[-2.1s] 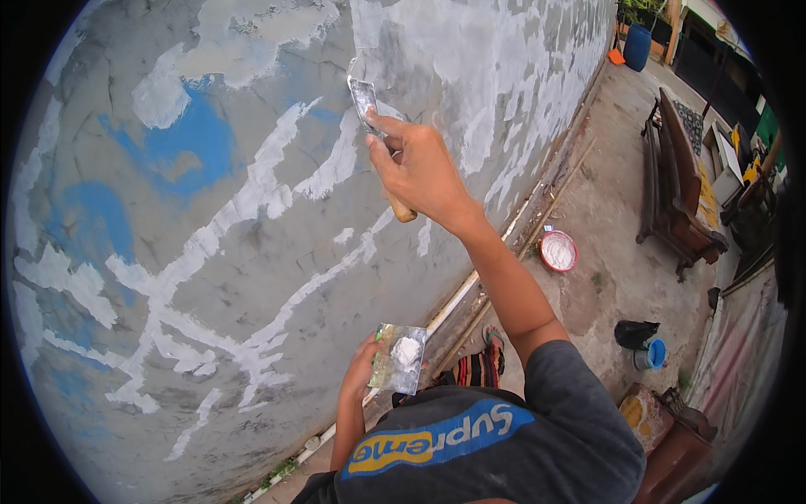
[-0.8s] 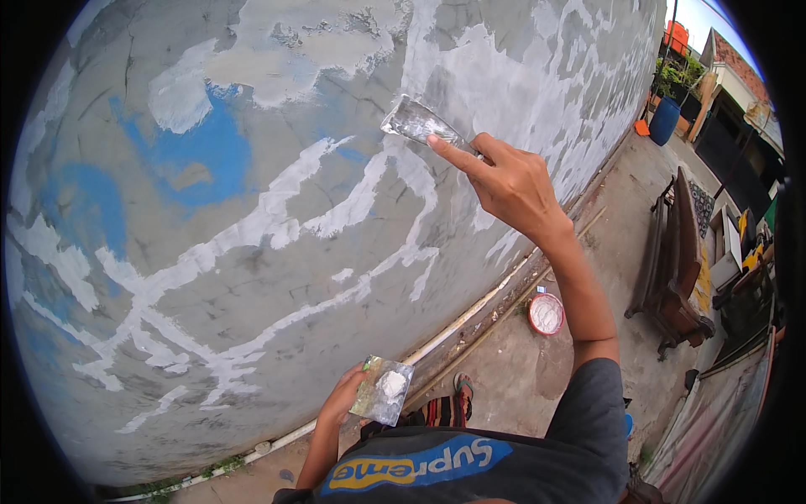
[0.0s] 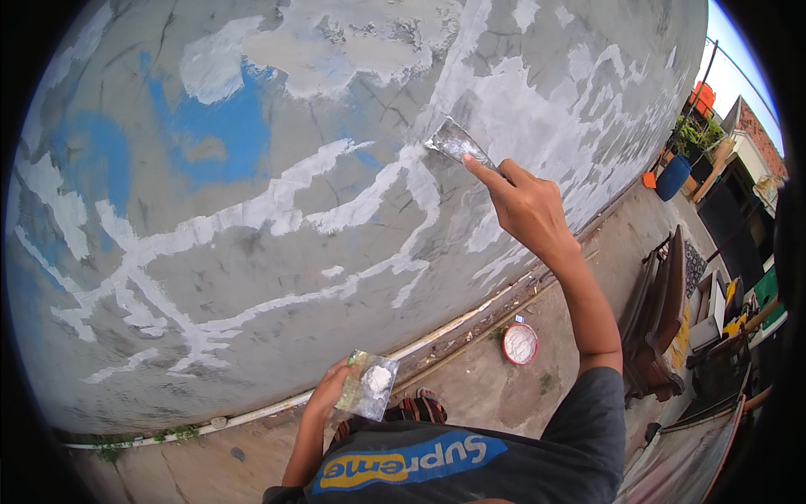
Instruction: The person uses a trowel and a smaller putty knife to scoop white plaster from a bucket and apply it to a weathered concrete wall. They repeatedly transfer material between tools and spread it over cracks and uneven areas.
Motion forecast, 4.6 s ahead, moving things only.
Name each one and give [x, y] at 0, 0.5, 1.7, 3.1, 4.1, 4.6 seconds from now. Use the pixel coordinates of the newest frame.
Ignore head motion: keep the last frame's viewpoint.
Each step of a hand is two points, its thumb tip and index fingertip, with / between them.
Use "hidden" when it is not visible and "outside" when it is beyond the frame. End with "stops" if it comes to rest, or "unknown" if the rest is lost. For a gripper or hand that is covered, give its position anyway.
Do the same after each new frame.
narrow putty knife with wooden handle: [480, 160] [467, 133] [443, 171] [457, 329] [439, 338] [436, 337]
wide rectangular metal plaster scraper: [366, 386] [408, 376] [376, 379] [341, 342] [362, 374] [367, 373]
left hand: [350, 366]/[359, 360] [389, 360]/[392, 350] [356, 365]/[363, 355] [319, 331]/[331, 315] [354, 351]/[347, 340] [363, 348]/[352, 339]
right hand: [498, 185]/[469, 154] [489, 154]/[458, 134] [447, 191]/[439, 159] [467, 339]/[450, 326] [443, 328]/[444, 324] [435, 335]/[441, 329]

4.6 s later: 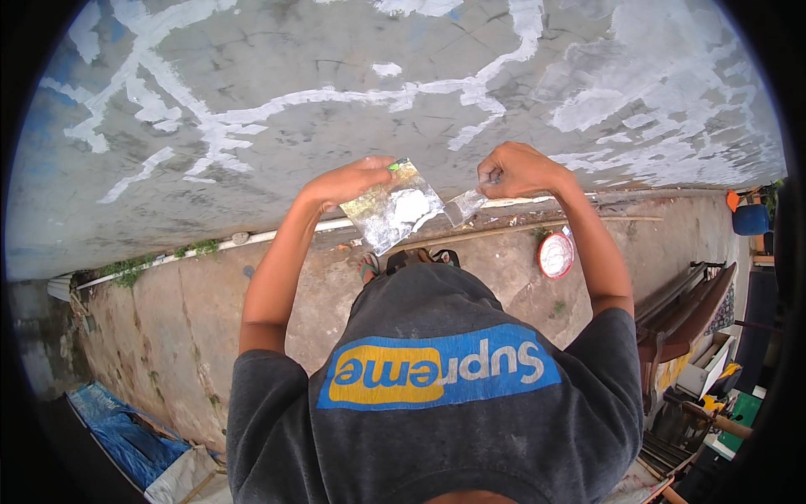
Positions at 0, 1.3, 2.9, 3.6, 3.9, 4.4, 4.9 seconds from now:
narrow putty knife with wooden handle: [482, 194] [469, 187] [489, 77] [494, 78] [495, 54] [484, 54] [501, 86]
wide rectangular metal plaster scraper: [392, 207] [404, 201] [278, 206] [292, 194] [301, 199] [305, 206] [311, 206]
left hand: [396, 174]/[390, 165] [402, 175]/[404, 171] [258, 182]/[269, 173] [278, 169]/[290, 163] [286, 176]/[297, 169] [290, 181]/[302, 175] [299, 181]/[313, 176]
right hand: [483, 191]/[492, 188] [472, 186]/[478, 177] [469, 97]/[496, 67] [479, 116]/[497, 76] [480, 82]/[497, 43] [465, 76]/[490, 46] [492, 112]/[509, 79]

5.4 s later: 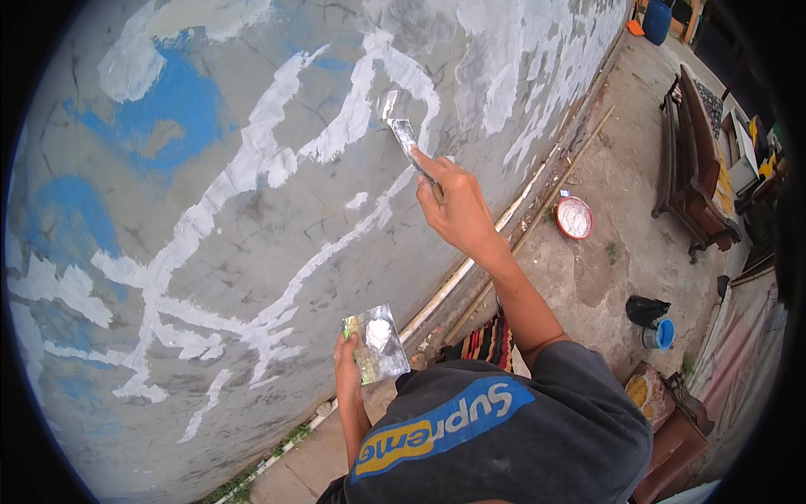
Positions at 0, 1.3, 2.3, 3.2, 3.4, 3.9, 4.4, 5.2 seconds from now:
narrow putty knife with wooden handle: [416, 155] [421, 126] [413, 307] [436, 297] [427, 318] [431, 283] [398, 324] [487, 308]
wide rectangular metal plaster scraper: [375, 345] [380, 339] [368, 314] [361, 326] [375, 342] [397, 317] [433, 319] [481, 259]
left hand: [352, 335]/[357, 323] [356, 328]/[358, 317] [344, 305]/[358, 294] [336, 313]/[355, 310] [350, 313]/[370, 308] [378, 309]/[391, 300] [407, 316]/[415, 306] [487, 288]/[486, 292]
right hand: [424, 183]/[414, 152] [427, 153]/[417, 119] [444, 313]/[404, 308] [446, 306]/[431, 296] [428, 309]/[444, 330] [437, 292]/[428, 295] [428, 317]/[419, 307] [516, 259]/[502, 265]

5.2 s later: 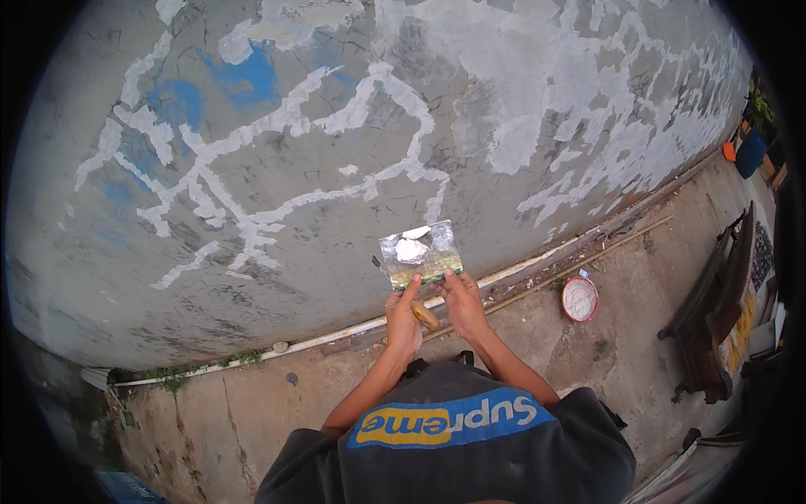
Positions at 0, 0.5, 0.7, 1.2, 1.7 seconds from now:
narrow putty knife with wooden handle: [407, 295] [395, 305] [346, 304] [297, 290] [313, 284]
wide rectangular metal plaster scraper: [421, 255] [465, 226] [481, 150] outside outside
left hand: [413, 278]/[414, 283] [414, 299]/[414, 286] [360, 301]/[363, 288] [308, 293]/[315, 286] [322, 291]/[331, 289]
right hand: [449, 270]/[436, 269] [478, 231]/[473, 222] [490, 158]/[484, 147] outside outside

